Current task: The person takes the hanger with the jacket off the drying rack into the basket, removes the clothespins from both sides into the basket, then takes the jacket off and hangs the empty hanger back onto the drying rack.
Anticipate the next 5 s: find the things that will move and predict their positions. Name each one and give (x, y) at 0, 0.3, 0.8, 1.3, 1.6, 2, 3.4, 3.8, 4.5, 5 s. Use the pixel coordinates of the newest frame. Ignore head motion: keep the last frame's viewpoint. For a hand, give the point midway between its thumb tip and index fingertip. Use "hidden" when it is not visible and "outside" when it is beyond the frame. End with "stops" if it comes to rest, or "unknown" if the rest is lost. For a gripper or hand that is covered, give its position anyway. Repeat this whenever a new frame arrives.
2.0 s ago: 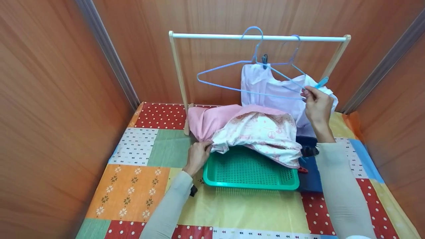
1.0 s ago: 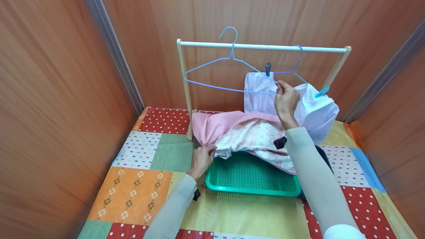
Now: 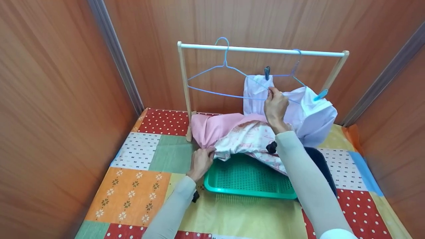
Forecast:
left hand: (212, 151) (212, 152) (212, 151) (213, 152) (212, 150) (212, 149) (216, 150) (200, 136) (192, 135) (197, 135)
right hand: (266, 89) (262, 96) (270, 121) (291, 148) (291, 156) (292, 157) (276, 161) (284, 145) (285, 131) (281, 133)

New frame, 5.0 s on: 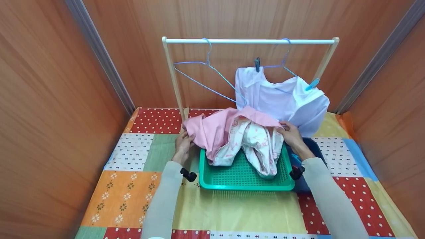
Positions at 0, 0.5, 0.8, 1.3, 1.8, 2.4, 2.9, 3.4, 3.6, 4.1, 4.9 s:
pink jacket with floral lining: (236, 134) (236, 133) (235, 133) (234, 134) (234, 136) (237, 137) (238, 139) (237, 143) stops
left hand: (190, 132) (193, 124) (198, 125) (218, 139) (227, 155) (204, 137) (210, 139) (233, 158) (236, 164) (234, 163) (204, 131)
right hand: (275, 125) (270, 126) (265, 134) (256, 153) (251, 162) (255, 133) (251, 136) (245, 158) (245, 165) (244, 162) (256, 126)

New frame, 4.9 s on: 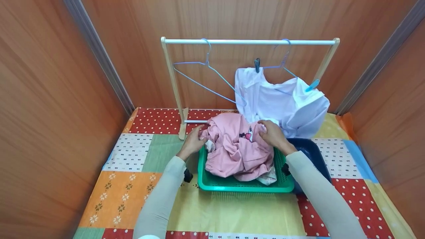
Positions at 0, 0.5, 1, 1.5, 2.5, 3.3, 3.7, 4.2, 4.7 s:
left hand: (203, 132) (200, 134) (201, 137) (200, 133) (222, 142) (227, 178) (228, 167) (218, 131) (218, 125)
right hand: (256, 127) (255, 126) (255, 129) (256, 125) (250, 136) (247, 173) (247, 167) (245, 136) (240, 123)

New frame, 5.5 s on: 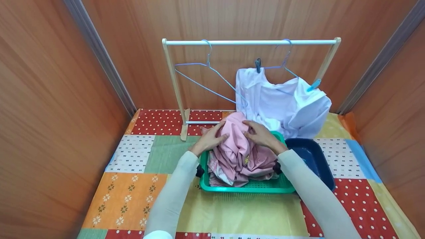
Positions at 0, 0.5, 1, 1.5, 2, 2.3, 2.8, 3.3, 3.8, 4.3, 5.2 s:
pink jacket with floral lining: (238, 150) (240, 153) (239, 155) (239, 156) (239, 155) (239, 155) (240, 155) (239, 156) (238, 157) (238, 157) (239, 161)
left hand: (224, 128) (233, 146) (233, 164) (233, 170) (230, 159) (222, 145) (209, 132) (206, 132) (207, 133) (215, 138) (230, 166)
right hand: (240, 127) (240, 145) (242, 164) (240, 168) (242, 161) (246, 151) (245, 133) (237, 133) (237, 135) (239, 137) (238, 160)

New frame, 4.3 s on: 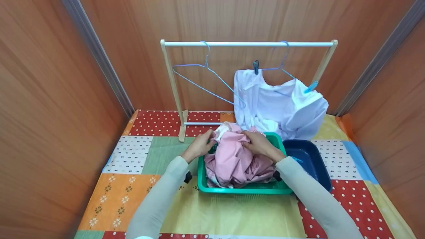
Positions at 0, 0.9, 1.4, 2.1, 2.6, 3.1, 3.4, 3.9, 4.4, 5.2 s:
left hand: (213, 140) (228, 167) (227, 171) (225, 175) (225, 168) (224, 151) (217, 146) (201, 147) (197, 157) (199, 161)
right hand: (237, 138) (236, 162) (237, 172) (236, 178) (236, 165) (242, 155) (249, 150) (260, 137) (275, 123) (309, 104)

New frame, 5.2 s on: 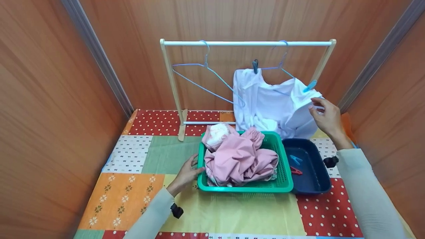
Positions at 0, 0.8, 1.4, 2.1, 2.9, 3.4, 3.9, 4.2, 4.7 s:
white shirt: (279, 104) (279, 104) (279, 104) (273, 106) (271, 100) (265, 109) (259, 114) (255, 115) (254, 117)
purple-blue wire hanger: (280, 67) (280, 67) (280, 67) (277, 68) (278, 62) (272, 76) (265, 87) (258, 93) (248, 106)
dark gray clothespin: (255, 66) (255, 66) (255, 66) (253, 65) (251, 57) (247, 70) (240, 82) (235, 90) (225, 107)
turquoise clothespin: (310, 86) (310, 86) (310, 86) (305, 91) (306, 88) (301, 100) (294, 108) (289, 112) (281, 119)
right hand: (308, 103) (313, 91) (306, 94) (300, 99) (301, 96) (297, 107) (290, 115) (287, 119) (280, 125)

